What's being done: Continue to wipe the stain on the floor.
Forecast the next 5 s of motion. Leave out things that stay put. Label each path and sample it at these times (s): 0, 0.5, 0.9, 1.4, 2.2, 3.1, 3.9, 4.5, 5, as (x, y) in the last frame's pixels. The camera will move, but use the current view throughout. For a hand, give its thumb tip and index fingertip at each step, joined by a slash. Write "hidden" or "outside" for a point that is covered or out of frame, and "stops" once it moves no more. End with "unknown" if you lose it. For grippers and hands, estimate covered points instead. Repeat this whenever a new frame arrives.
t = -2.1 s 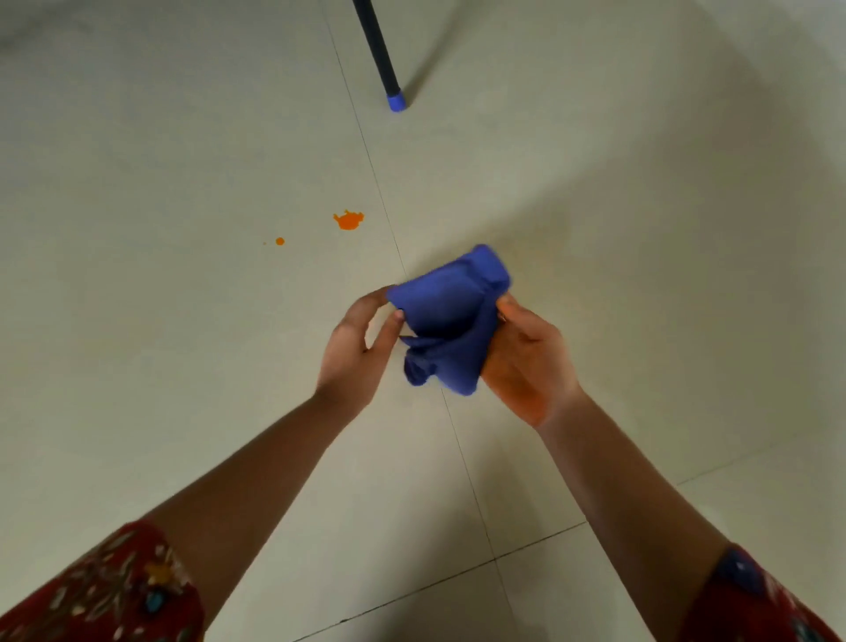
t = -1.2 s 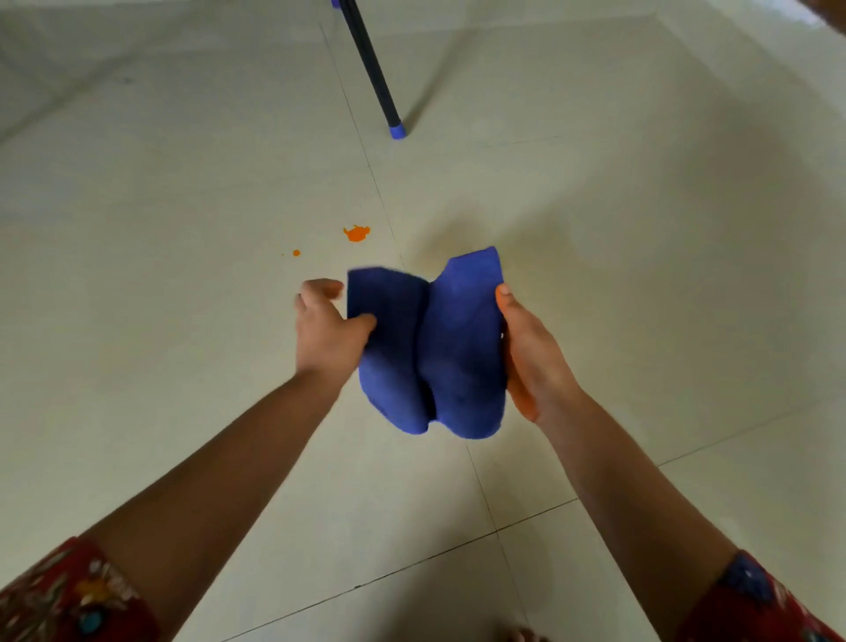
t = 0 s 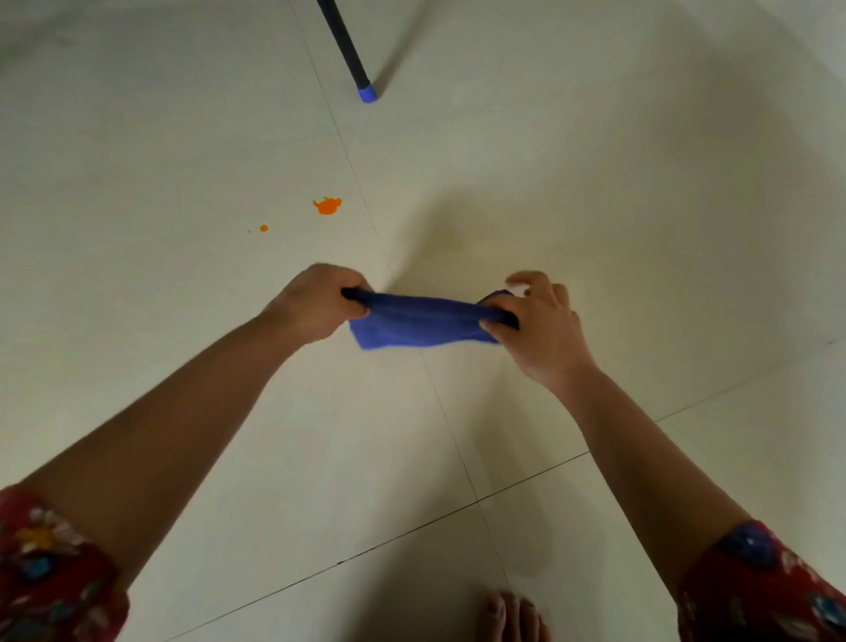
blue cloth: (430, 320) (451, 386) (398, 408) (341, 469) (275, 419) (519, 354) (481, 223) (359, 222) (363, 228)
left hand: (361, 308)/(376, 302) (327, 372)/(338, 333) (225, 420)/(213, 381) (149, 467)/(149, 430) (130, 461)/(121, 426) (419, 319)/(416, 287) (347, 269)/(342, 244) (221, 281)/(200, 253) (206, 284)/(181, 263)
right hand: (490, 317)/(482, 307) (437, 392)/(420, 363) (372, 428)/(348, 397) (311, 505)/(269, 493) (236, 440)/(204, 417) (487, 340)/(485, 304) (448, 207)/(459, 180) (333, 200)/(329, 191) (328, 230)/(323, 202)

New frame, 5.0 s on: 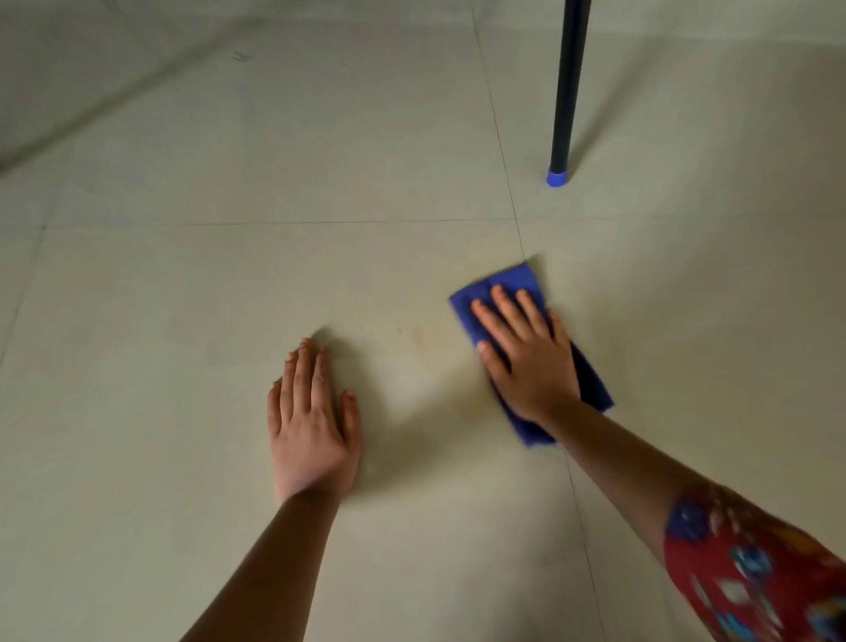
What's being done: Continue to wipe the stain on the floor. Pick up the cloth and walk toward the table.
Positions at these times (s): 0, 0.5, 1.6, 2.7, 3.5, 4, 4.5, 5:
blue cloth: (529, 353) (526, 294) (446, 330) (572, 371) outside outside outside hidden
left hand: (342, 393)/(315, 353) (341, 392)/(319, 350) (320, 394)/(295, 348) (503, 479)/(487, 423) outside outside outside unknown
right hand: (486, 345)/(484, 304) (489, 269)/(494, 239) (406, 321)/(397, 288) (534, 366)/(521, 329) outside outside outside unknown

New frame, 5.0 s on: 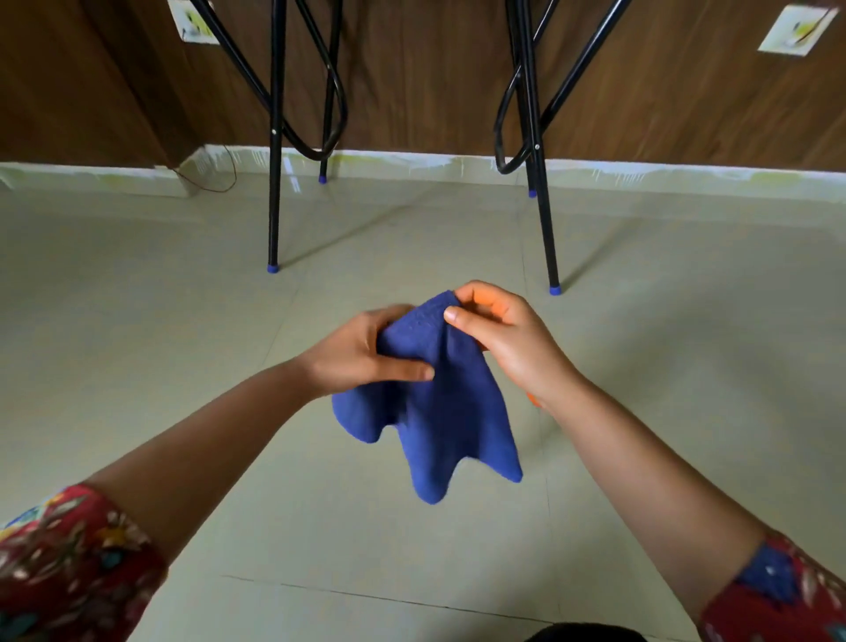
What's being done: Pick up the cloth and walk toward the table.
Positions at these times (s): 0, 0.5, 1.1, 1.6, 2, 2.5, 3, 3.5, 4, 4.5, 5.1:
blue cloth: (434, 390) outside hidden hidden hidden hidden hidden hidden hidden hidden outside
left hand: (430, 371)/(434, 335) outside unknown

